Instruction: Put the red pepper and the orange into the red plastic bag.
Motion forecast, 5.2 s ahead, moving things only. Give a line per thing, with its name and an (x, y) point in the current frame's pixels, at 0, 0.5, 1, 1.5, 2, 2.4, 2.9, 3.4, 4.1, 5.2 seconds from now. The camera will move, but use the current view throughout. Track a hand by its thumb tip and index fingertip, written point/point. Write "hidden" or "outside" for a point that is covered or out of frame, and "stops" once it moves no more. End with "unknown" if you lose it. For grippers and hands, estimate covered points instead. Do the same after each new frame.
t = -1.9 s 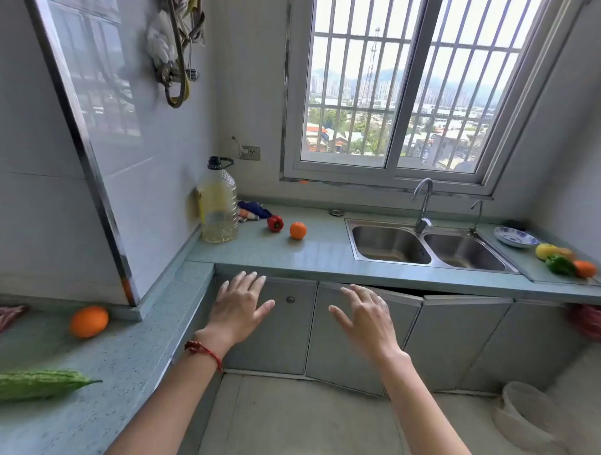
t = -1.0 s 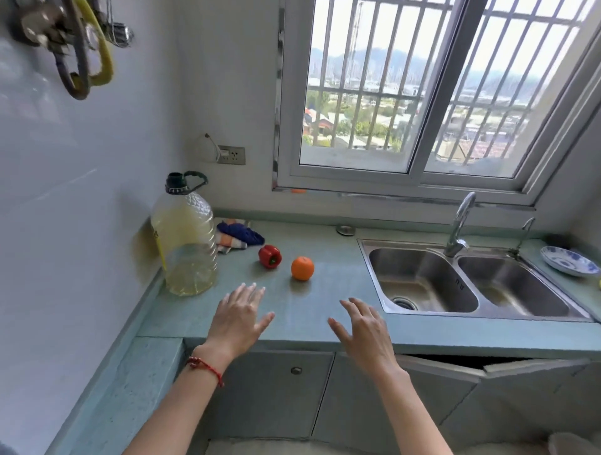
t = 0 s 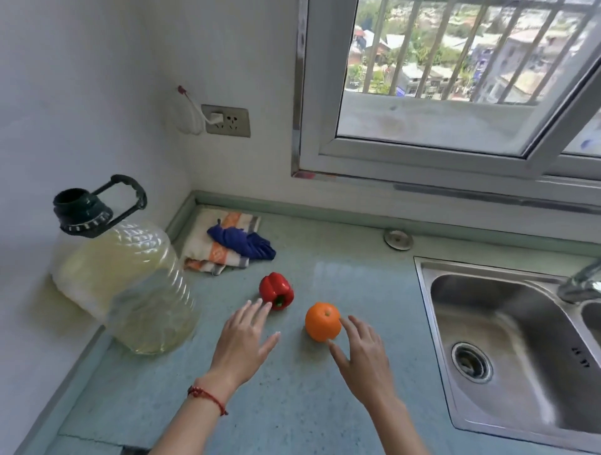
red bell pepper: (276, 291) (277, 289) (275, 293) (264, 319) (242, 396) outside outside hidden hidden hidden
orange: (323, 321) (323, 322) (325, 323) (329, 324) (320, 349) (256, 425) outside hidden hidden hidden
left hand: (282, 325)/(268, 294) (287, 298)/(259, 269) (280, 298)/(264, 277) (269, 321)/(250, 303) (259, 400)/(224, 386) outside outside unknown
right hand: (328, 342)/(337, 331) (309, 327)/(339, 302) (307, 327)/(337, 305) (314, 329)/(339, 305) (315, 364)/(321, 326) (256, 454)/(250, 400) outside unknown

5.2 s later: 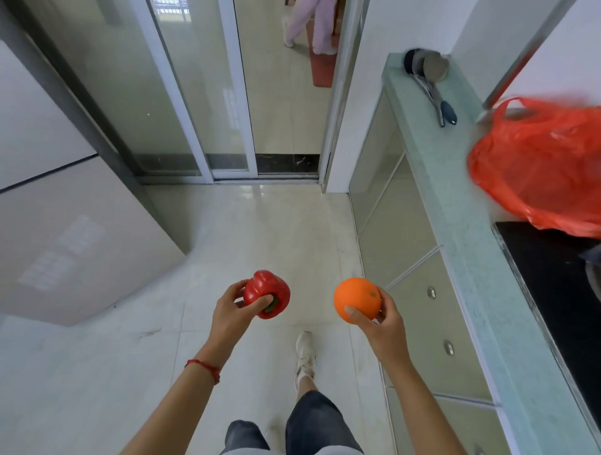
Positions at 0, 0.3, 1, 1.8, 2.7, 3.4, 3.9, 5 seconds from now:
red bell pepper: (267, 294) (287, 224) (300, 138) (382, 154) (471, 163) (560, 160) (569, 173) (567, 170)
orange: (357, 300) (361, 222) (352, 143) (416, 181) (516, 189) (595, 180) outside (597, 182)
left hand: (271, 296)/(253, 277) (293, 217)/(274, 207) (303, 125)/(293, 118) (386, 142)/(388, 135) (479, 151)/(483, 144) (588, 140)/(567, 148) (597, 161)/(577, 161) (590, 156)/(570, 156)
right hand: (348, 311)/(366, 281) (355, 221)/(369, 209) (342, 139)/(363, 133) (405, 169)/(434, 182) (508, 174)/(537, 193) (593, 165)/outside outside (593, 171)/outside

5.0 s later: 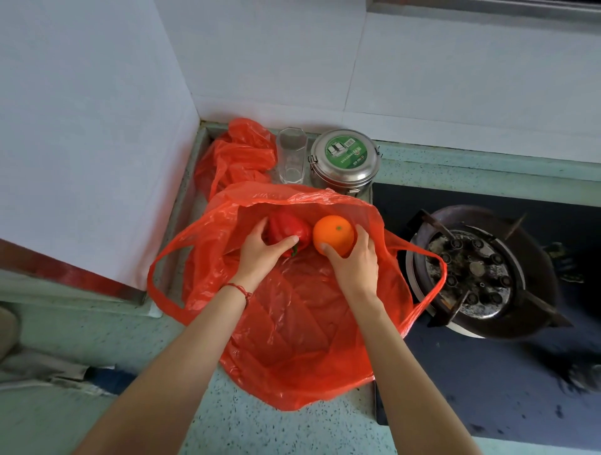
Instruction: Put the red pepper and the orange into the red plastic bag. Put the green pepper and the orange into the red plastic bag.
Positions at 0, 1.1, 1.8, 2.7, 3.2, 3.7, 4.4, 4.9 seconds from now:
left hand: (303, 235)/(273, 219) (360, 347)/(351, 304) outside outside unknown
right hand: (323, 241)/(359, 220) (419, 369)/(452, 350) outside unknown

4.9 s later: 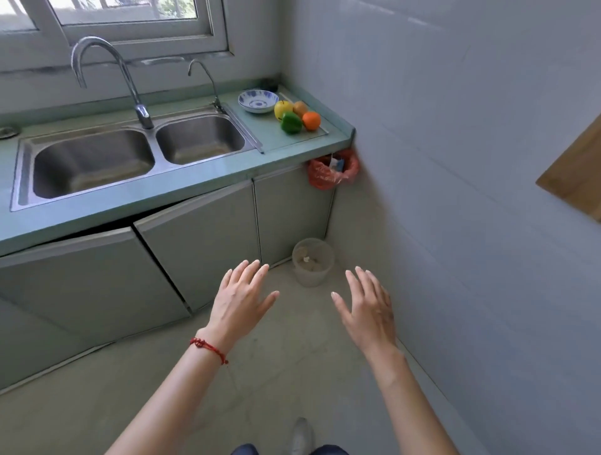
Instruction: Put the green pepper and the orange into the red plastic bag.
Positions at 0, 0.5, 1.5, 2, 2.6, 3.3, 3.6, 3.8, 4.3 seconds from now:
green bell pepper: (291, 123) (291, 123) (291, 123) (291, 123) (292, 121) (282, 119) (276, 118) (274, 121) (258, 137)
orange: (311, 121) (311, 121) (311, 121) (311, 121) (310, 119) (309, 122) (306, 120) (305, 121) (286, 128)
left hand: (275, 293)/(261, 279) (284, 190)/(273, 185) (294, 116)/(283, 109) (291, 111)/(277, 112) (293, 116)/(283, 118) (282, 113)/(273, 117) (275, 113)/(266, 116) (274, 116)/(262, 120) (258, 132)/(244, 139)
right hand: (336, 294)/(348, 283) (327, 197)/(336, 197) (325, 118)/(331, 111) (318, 110)/(322, 108) (308, 112)/(315, 109) (303, 114)/(312, 112) (301, 111)/(308, 112) (301, 112)/(305, 112) (283, 120)/(282, 118)

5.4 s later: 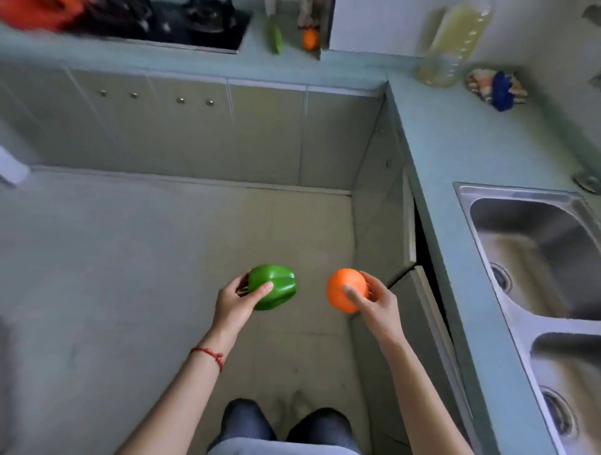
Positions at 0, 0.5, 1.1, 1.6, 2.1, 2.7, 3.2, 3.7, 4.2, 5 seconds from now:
green bell pepper: (271, 286) (179, 333) (69, 311) (33, 233) outside outside outside outside outside outside
orange: (347, 290) (252, 287) (155, 264) (109, 200) (66, 138) (10, 93) outside outside outside (44, 8)
left hand: (270, 285)/(261, 272) (176, 329)/(159, 326) (56, 308)/(44, 306) (21, 227)/(11, 230) outside outside outside outside outside outside
right hand: (342, 287)/(352, 273) (242, 288)/(246, 271) (131, 264)/(147, 247) (86, 193)/(102, 185) (45, 126)/(57, 122) outside/(3, 80) outside outside outside outside

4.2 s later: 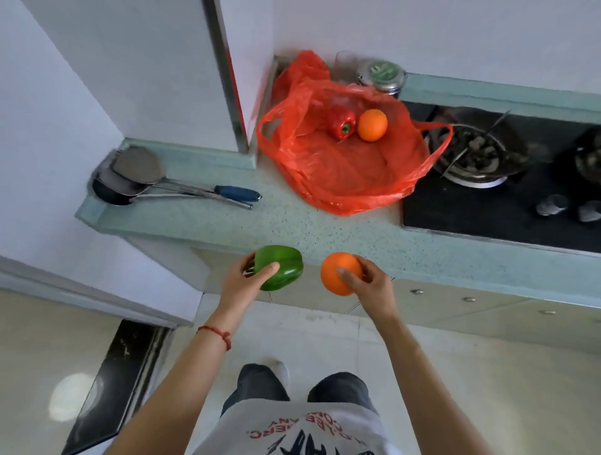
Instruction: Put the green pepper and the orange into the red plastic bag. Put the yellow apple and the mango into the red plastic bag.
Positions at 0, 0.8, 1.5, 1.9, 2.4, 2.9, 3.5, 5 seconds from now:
green bell pepper: (278, 266) (331, 175) (342, 141) (345, 139) (345, 141) (344, 142) (344, 142) hidden
orange: (342, 273) (379, 185) (377, 148) (376, 149) (376, 146) (376, 147) (376, 147) hidden
left hand: (281, 262)/(268, 251) (337, 166)/(322, 164) (347, 133)/(334, 135) (352, 125)/(336, 134) (345, 133)/(328, 129) (360, 146)/(349, 138) (425, 218)/(423, 206) outside
right hand: (338, 269)/(349, 254) (378, 174)/(388, 169) (374, 134)/(389, 134) (369, 136)/(389, 133) (372, 137)/(392, 132) (392, 154)/(410, 148) (465, 251)/(489, 253) outside

